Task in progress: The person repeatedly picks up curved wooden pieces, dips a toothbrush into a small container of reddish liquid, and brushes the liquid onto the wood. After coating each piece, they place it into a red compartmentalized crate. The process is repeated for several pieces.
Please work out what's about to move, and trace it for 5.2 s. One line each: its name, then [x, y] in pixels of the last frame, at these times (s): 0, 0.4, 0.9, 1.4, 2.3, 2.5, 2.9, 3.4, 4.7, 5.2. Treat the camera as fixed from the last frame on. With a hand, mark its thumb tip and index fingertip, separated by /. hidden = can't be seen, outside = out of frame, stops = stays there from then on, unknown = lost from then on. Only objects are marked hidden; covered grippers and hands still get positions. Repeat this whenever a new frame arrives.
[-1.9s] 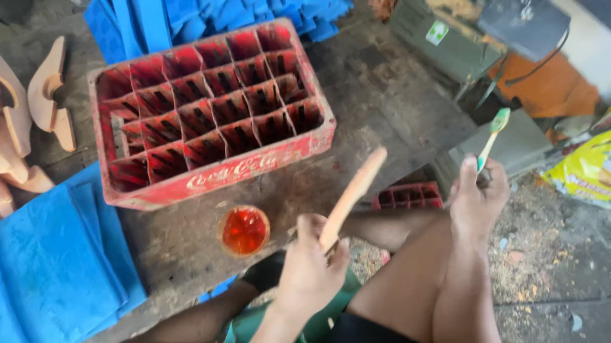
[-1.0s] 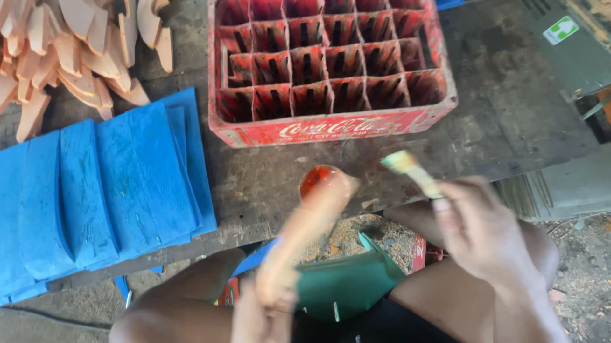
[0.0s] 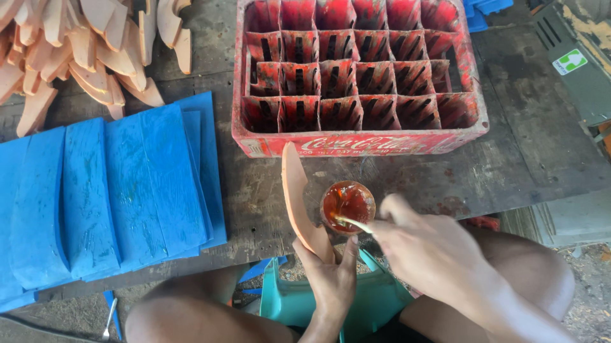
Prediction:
curved wooden piece: [297, 208] [296, 209] [301, 214] [290, 159] [314, 167] [317, 166] [313, 163] [310, 162] [328, 168] [318, 168]
green and white toothbrush: [361, 226] [363, 242] [375, 254] [455, 115] [360, 152] [387, 126] [411, 99] [407, 126] [364, 164] [358, 205]
left hand: [353, 239]/[318, 227] [355, 242]/[319, 228] [350, 252]/[320, 234] [298, 209]/[300, 204] [330, 220]/[328, 213] [331, 222]/[330, 215] [329, 220]/[327, 216] [324, 218]/[326, 212] [334, 227]/[336, 199] [322, 240]/[328, 200]
right hand: [379, 236]/[370, 222] [385, 264]/[378, 241] [407, 262]/[393, 257] [477, 148]/[467, 119] [378, 170]/[364, 140] [397, 154]/[390, 121] [422, 131]/[420, 99] [414, 146]/[408, 121] [387, 178]/[367, 166] [381, 208]/[358, 196]

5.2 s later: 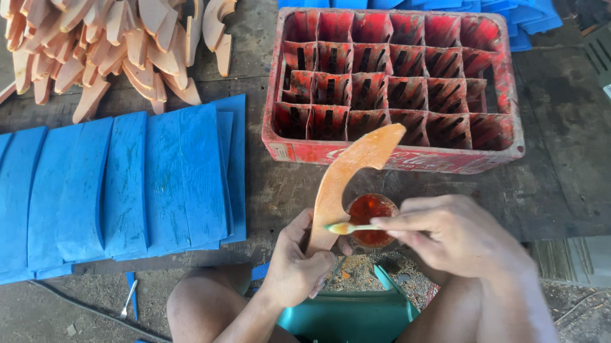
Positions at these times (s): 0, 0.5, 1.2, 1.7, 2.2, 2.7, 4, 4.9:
curved wooden piece: [333, 187] [329, 179] [330, 184] [312, 178] [325, 179] [329, 184] [306, 201] [341, 188]
green and white toothbrush: [369, 228] [374, 215] [367, 196] [357, 216] [372, 161] [449, 124] [397, 223] [422, 204]
left hand: [330, 258]/[341, 219] [298, 222]/[334, 216] [275, 237]/[338, 216] [264, 224]/[322, 206] [288, 238]/[332, 220] [293, 228]/[328, 225] [328, 257]/[322, 238] [355, 245]/[350, 243]
right hand: [393, 234]/[370, 219] [400, 229]/[380, 207] [395, 216]/[377, 196] [393, 225]/[372, 206] [391, 188]/[386, 163] [448, 148]/[456, 125] [411, 241]/[417, 234] [430, 227]/[440, 214]

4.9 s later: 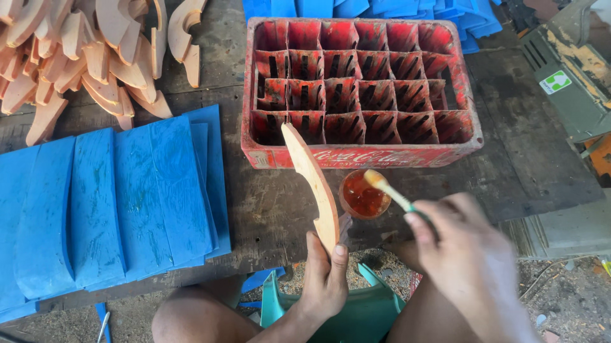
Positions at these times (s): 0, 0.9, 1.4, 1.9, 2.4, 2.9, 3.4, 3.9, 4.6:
curved wooden piece: [321, 191] [316, 182] [336, 192] [341, 195] [347, 202] [353, 204] [344, 197] [338, 191] [329, 178]
green and white toothbrush: [399, 198] [450, 154] [373, 170] [383, 165] [380, 200] [414, 140] [396, 156] [369, 182] [332, 214]
left hand: [340, 244]/[334, 243] [300, 236]/[289, 224] [313, 243]/[302, 232] [311, 249]/[302, 230] [313, 253]/[294, 244] [317, 254]/[302, 244] [313, 248]/[296, 240] [311, 241]/[295, 235] [309, 246]/[298, 230]
right hand: [408, 219]/[415, 206] [476, 185]/[476, 162] [392, 181]/[388, 167] [399, 176]/[396, 162] [402, 203]/[391, 189] [429, 158]/[430, 141] [401, 173]/[403, 159] [387, 198]/[379, 182] [352, 220]/[346, 208]

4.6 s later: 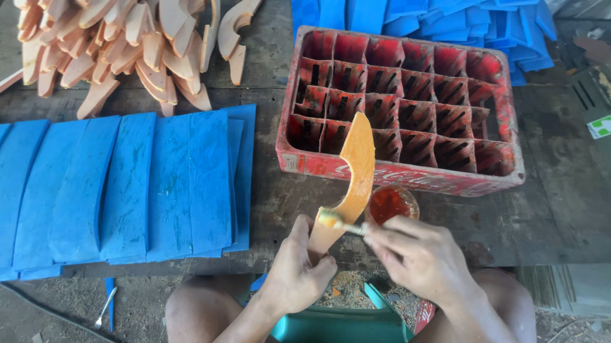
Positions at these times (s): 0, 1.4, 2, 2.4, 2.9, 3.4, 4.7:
curved wooden piece: [357, 192] [344, 178] [365, 204] [377, 220] [377, 232] [369, 219] [310, 190]
green and white toothbrush: [356, 230] [363, 229] [415, 164] [448, 161] [389, 248] [390, 226] [398, 221]
left hand: [327, 258]/[318, 240] [320, 250]/[316, 231] [313, 266]/[320, 248] [315, 273]/[323, 254] [322, 271]/[320, 253] [304, 241]/[296, 186] [324, 245]/[329, 218]
right hand: [376, 239]/[371, 225] [386, 234]/[383, 217] [435, 180]/[438, 164] [463, 180]/[464, 164] [387, 263]/[409, 241] [379, 245]/[409, 228] [422, 242]/[422, 239]

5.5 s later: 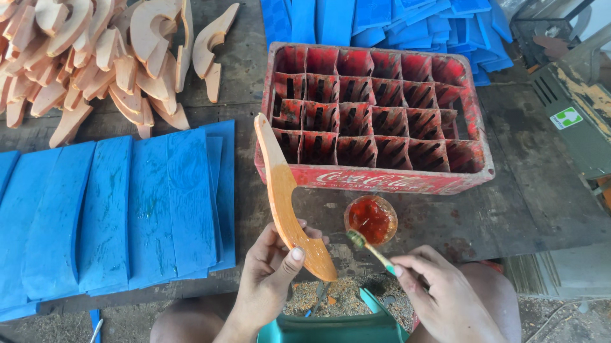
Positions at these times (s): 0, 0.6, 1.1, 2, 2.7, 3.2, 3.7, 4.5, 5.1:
curved wooden piece: [283, 205] [315, 228] [332, 243] [337, 254] [328, 248] [342, 244] [337, 239] [331, 234] [337, 237]
green and white toothbrush: [379, 256] [424, 195] [382, 204] [411, 194] [392, 265] [410, 205] [413, 207] [389, 212] [426, 197]
left hand: [301, 250]/[304, 224] [310, 265]/[334, 239] [319, 284]/[349, 266] [318, 302]/[348, 283] [314, 291]/[343, 271] [318, 274]/[323, 240] [320, 267]/[322, 233] [309, 266]/[314, 233] [311, 268]/[320, 234]
right hand: [399, 273]/[392, 260] [441, 220]/[444, 195] [403, 221]/[395, 203] [429, 215]/[427, 196] [412, 268]/[400, 254] [424, 228]/[423, 210] [422, 226]/[423, 207] [409, 225]/[407, 208] [438, 220]/[442, 202]

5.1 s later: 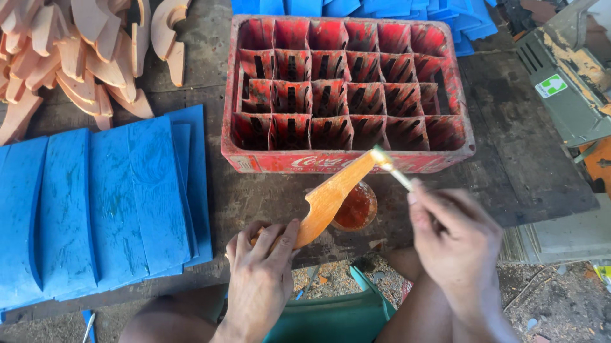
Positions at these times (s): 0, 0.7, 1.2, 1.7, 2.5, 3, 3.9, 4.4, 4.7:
curved wooden piece: [313, 224] [305, 222] [310, 219] [309, 226] [298, 219] [299, 180] outside [235, 1] [235, 5]
green and white toothbrush: [402, 178] [344, 225] [374, 206] [387, 178] [351, 217] [447, 175] [463, 177] [464, 181] [465, 182]
left hand: [288, 256]/[295, 221] [290, 252]/[291, 219] [289, 251]/[290, 217] [292, 252]/[294, 219] [285, 248]/[281, 214] [289, 264]/[299, 229] [249, 33]/[238, 17] [250, 35]/[225, 3] outside
right hand: [415, 201]/[418, 182] [365, 236]/[356, 219] [385, 220]/[377, 201] [396, 202]/[396, 182] [371, 225]/[363, 206] [407, 201]/[400, 178] [430, 199]/[426, 179] stops

